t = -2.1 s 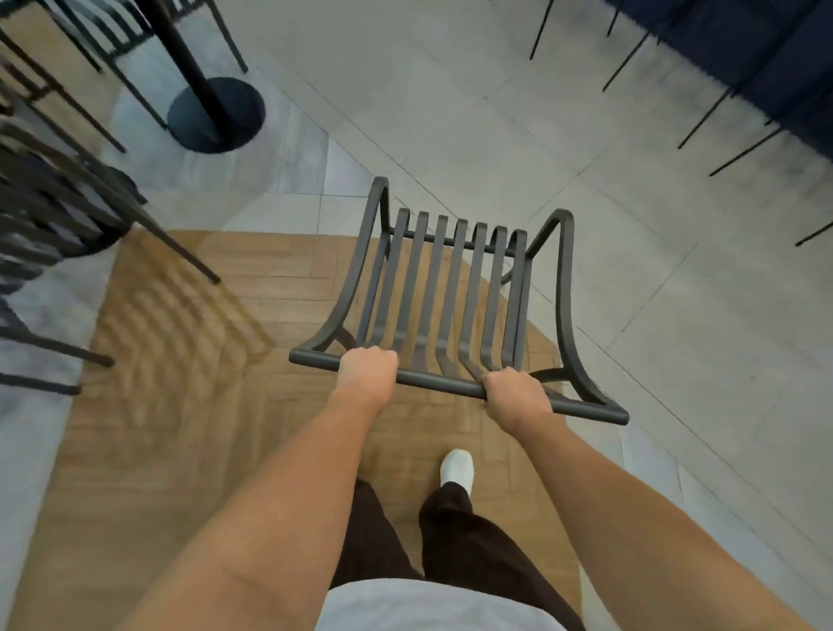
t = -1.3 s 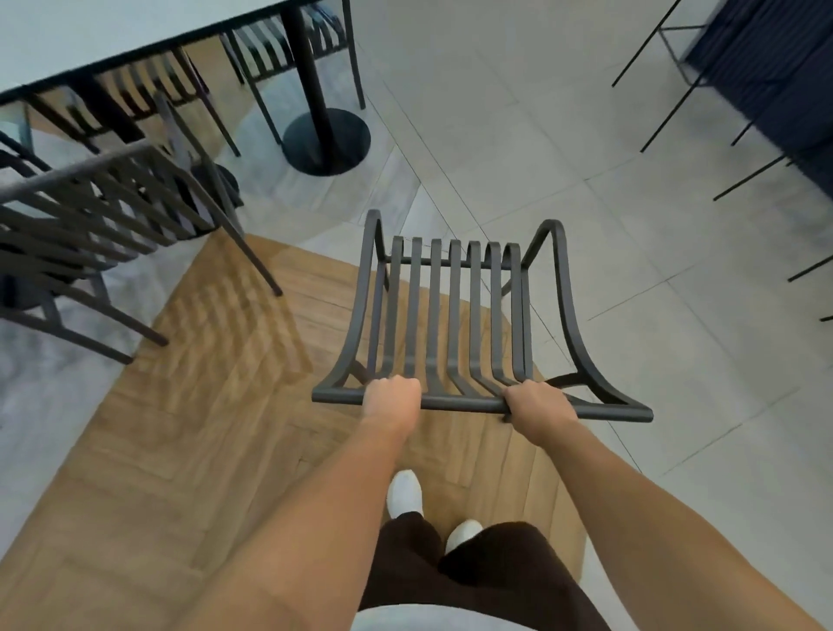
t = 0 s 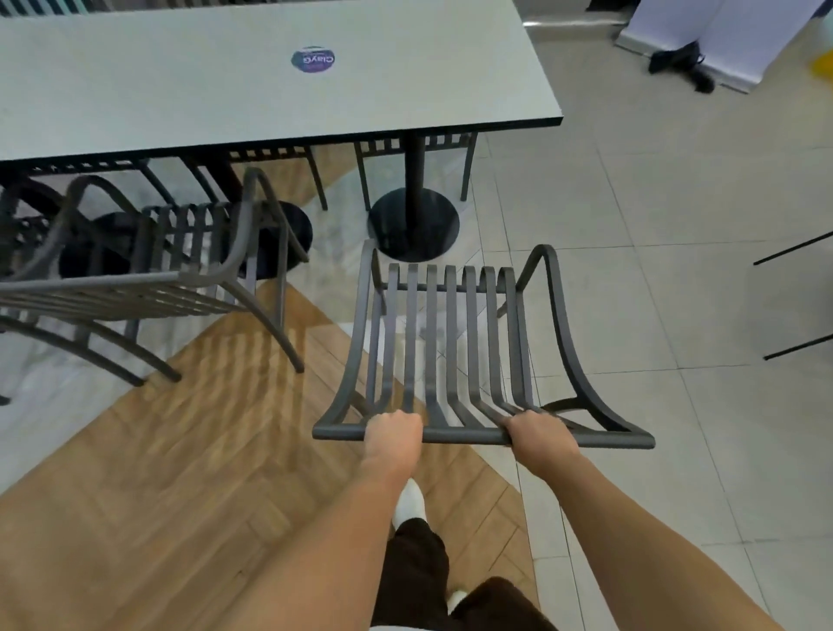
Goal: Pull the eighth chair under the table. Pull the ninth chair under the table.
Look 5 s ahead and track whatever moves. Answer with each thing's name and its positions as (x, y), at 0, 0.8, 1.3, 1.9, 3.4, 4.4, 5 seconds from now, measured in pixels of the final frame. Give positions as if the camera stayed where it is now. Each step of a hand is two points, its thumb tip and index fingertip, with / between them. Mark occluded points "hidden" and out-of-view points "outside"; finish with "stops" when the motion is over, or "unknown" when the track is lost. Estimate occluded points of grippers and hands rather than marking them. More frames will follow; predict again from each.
dark gray slatted armchair: (458, 358) (424, 241) (417, 216) (423, 207) outside stops
left hand: (403, 432)/(406, 430) (380, 279)/(383, 283) (379, 258)/(380, 262) (425, 248)/(400, 250) (621, 25)/(610, 42) outside outside
right hand: (518, 432)/(507, 429) (478, 272)/(469, 276) (473, 249)/(463, 253) (463, 232)/(480, 240) (657, 26)/(655, 39) outside outside

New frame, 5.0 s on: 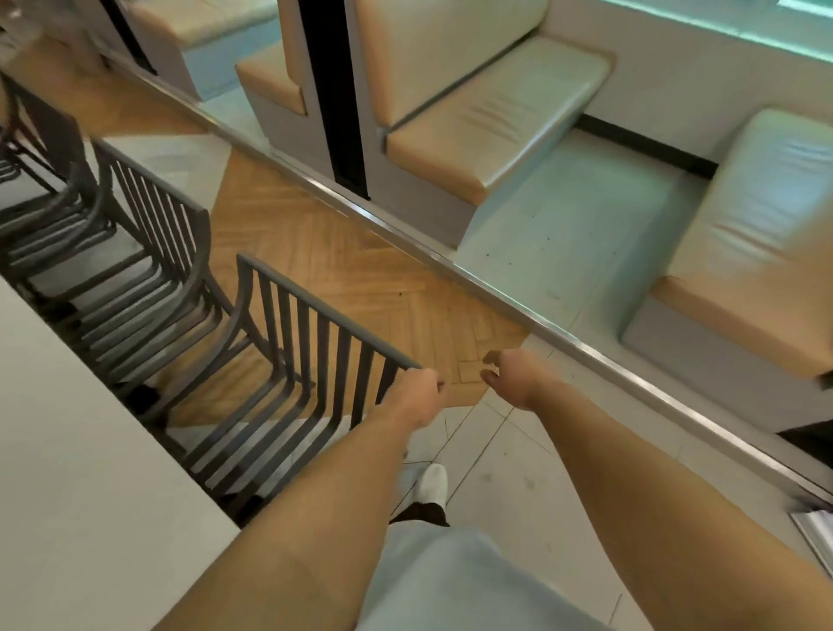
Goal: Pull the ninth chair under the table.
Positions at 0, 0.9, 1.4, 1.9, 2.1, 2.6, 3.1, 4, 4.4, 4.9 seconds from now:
dark gray slatted armchair: (284, 390) (284, 390) (284, 390) (284, 390) (284, 390) (287, 399) (287, 398) (267, 428) (271, 431) (274, 434)
left hand: (444, 384)/(442, 390) (383, 246)/(389, 257) (310, 266)/(315, 276) (303, 323)/(314, 332) (318, 329)/(333, 338) (351, 315)/(357, 351) (373, 349)/(369, 357) (343, 372)/(342, 377) (342, 376)/(339, 383) (341, 366)/(341, 381)
right hand: (483, 370)/(487, 363) (409, 217)/(407, 222) (327, 236)/(320, 241) (291, 282)/(269, 291) (301, 290)/(277, 303) (316, 292)/(298, 312) (308, 290)/(304, 304) (270, 309)/(272, 327) (274, 314)/(273, 329) (279, 315)/(275, 333)

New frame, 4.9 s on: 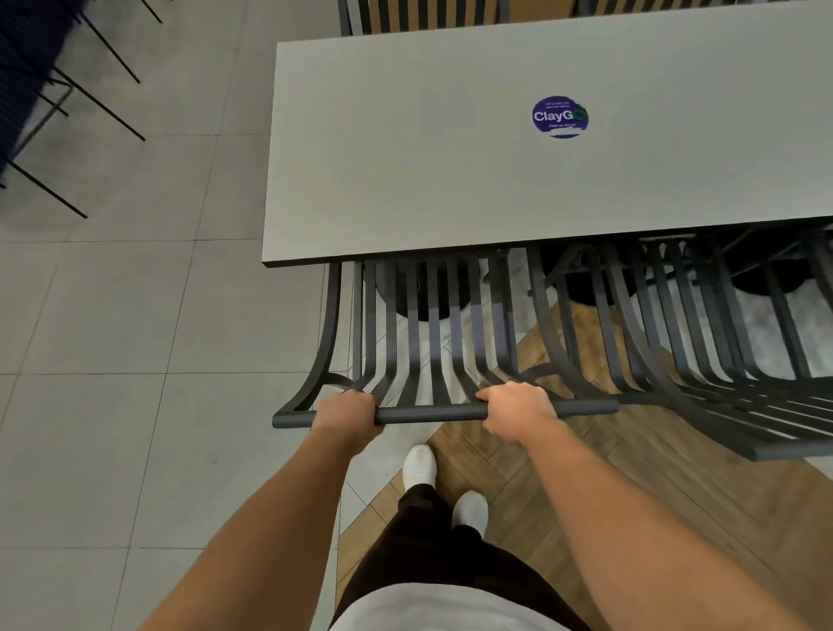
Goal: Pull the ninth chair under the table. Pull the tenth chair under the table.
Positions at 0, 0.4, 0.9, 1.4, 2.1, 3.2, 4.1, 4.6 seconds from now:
dark gray slatted armchair: (683, 332) (683, 332) (683, 332) (683, 332) (691, 344) (713, 329) (716, 316) (730, 307)
left hand: (382, 420)/(376, 410) (477, 398)/(455, 374) (697, 392)/(676, 398) (812, 413)/(786, 411) outside/(797, 424) (824, 409)/(811, 409) (801, 375)/(791, 376) outside
right hand: (488, 411)/(479, 394) (537, 377)/(552, 377) outside outside outside outside outside outside

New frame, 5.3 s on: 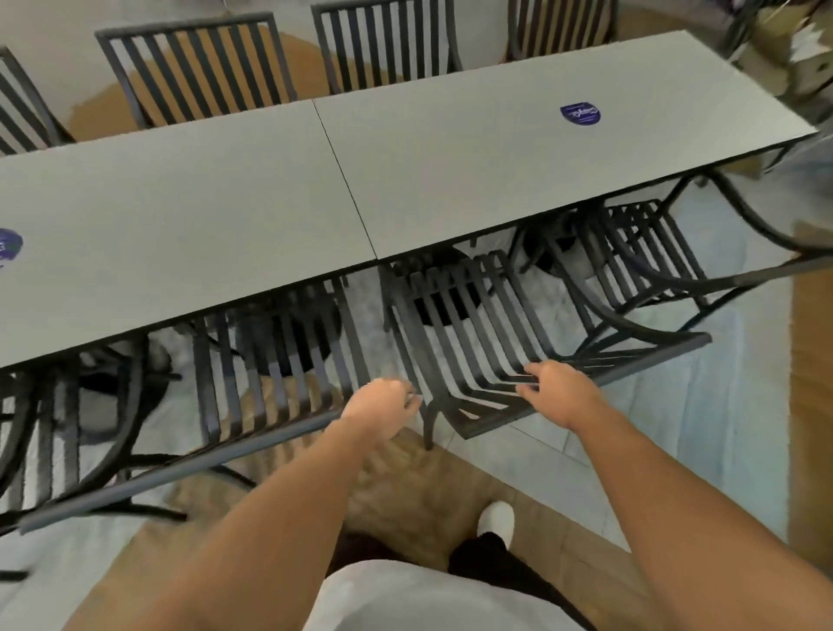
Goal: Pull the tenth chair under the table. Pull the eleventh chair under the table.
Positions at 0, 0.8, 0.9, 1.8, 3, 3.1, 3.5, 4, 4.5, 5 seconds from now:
dark gray slatted armchair: (495, 341) (491, 342) (494, 340) (514, 331) (496, 324) (497, 324) (497, 321) (483, 310) stops
left hand: (417, 393)/(412, 394) (516, 420)/(503, 408) (505, 416)/(499, 409) (530, 392)/(528, 390) (495, 360)/(495, 350) (497, 357)/(497, 349) (534, 361)/(511, 345) (643, 279)/(627, 281) (762, 256)/(738, 262) (803, 276)/(756, 269)
right hand: (519, 382)/(527, 365) (610, 385)/(605, 362) (615, 384)/(608, 370) (651, 352)/(645, 353) (619, 321)/(610, 323) (619, 321)/(611, 323) (615, 329)/(611, 319) (731, 256)/(726, 267) (830, 251)/(819, 255) outside/(821, 256)

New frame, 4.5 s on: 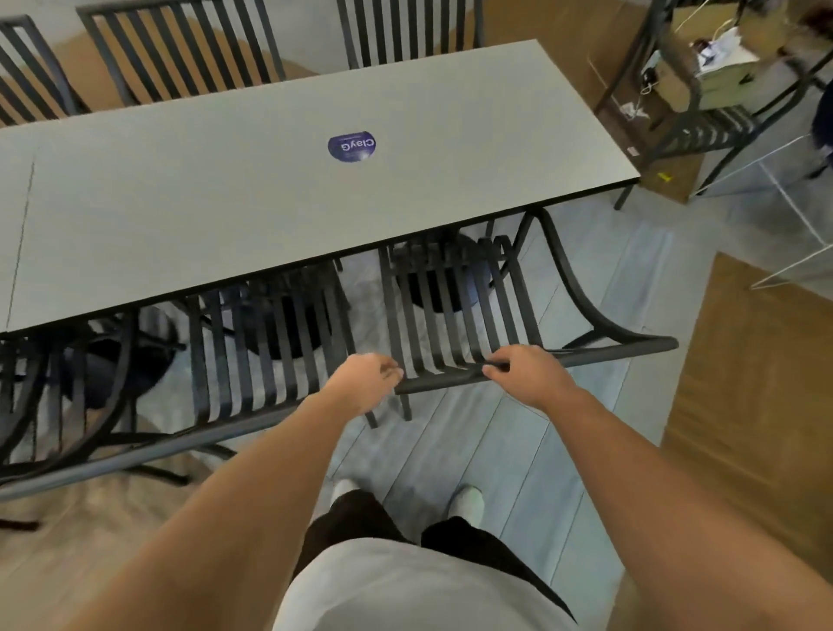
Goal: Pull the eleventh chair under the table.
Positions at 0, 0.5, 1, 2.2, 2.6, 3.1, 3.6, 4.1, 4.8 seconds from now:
dark gray slatted armchair: (466, 310) (471, 319) (478, 319) (501, 295) stops
left hand: (399, 368)/(395, 367) (475, 388)/(456, 365) (468, 374)/(473, 360) (508, 340)/(515, 330) (510, 337)/(513, 324) (552, 344)/(515, 325) (651, 224)/(620, 229) (713, 179)/(695, 194) (634, 55)/(623, 72)
right hand: (485, 366)/(494, 364) (523, 370)/(541, 352) (580, 363)/(578, 360) (611, 314)/(604, 314) (616, 312)/(605, 315) (612, 298)/(604, 287) (701, 226)/(699, 236) (764, 159)/(758, 168) (666, 42)/(662, 52)

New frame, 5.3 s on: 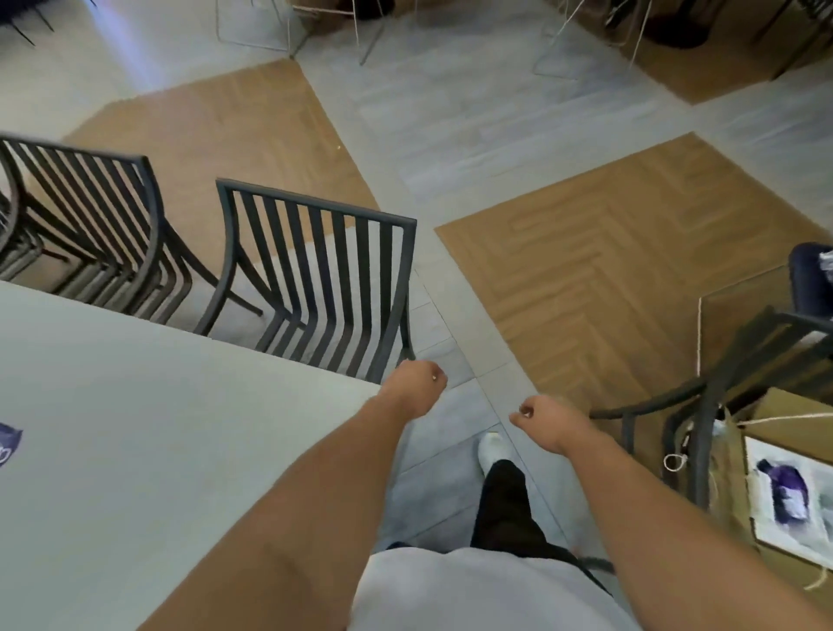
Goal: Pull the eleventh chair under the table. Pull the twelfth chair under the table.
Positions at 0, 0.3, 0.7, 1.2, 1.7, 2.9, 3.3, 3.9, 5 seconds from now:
dark gray slatted armchair: (319, 286) (319, 286) (319, 286) (319, 286) (319, 286) (319, 286) (304, 276) (309, 290) (289, 281)
left hand: (441, 373)/(437, 381) (466, 303)/(462, 315) (454, 212)/(452, 225) (394, 152)/(396, 167) (363, 130)/(368, 143) (307, 187)/(312, 193) (337, 186)/(353, 225) (374, 226)/(362, 242) (356, 218)/(345, 235)
right hand: (512, 414)/(524, 412) (519, 289)/(528, 294) (481, 191)/(487, 196) (428, 136)/(433, 143) (374, 111)/(376, 119) (251, 157)/(243, 171) (290, 181)/(274, 203) (286, 203)/(283, 217) (263, 193)/(265, 202)

